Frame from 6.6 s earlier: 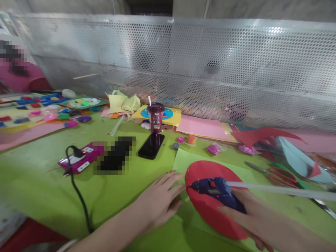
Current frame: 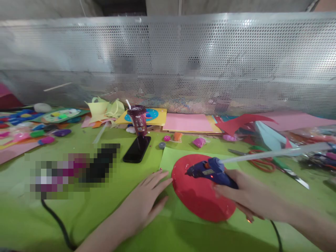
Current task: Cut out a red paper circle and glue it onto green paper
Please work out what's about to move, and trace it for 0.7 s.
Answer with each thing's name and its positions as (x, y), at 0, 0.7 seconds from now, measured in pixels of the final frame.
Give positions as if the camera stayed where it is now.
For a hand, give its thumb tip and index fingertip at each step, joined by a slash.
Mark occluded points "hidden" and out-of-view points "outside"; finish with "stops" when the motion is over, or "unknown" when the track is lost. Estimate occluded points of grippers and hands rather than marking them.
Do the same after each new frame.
blue hot glue gun: (211, 172) (259, 193)
right hand: (213, 185)/(216, 190) (260, 214)/(267, 218)

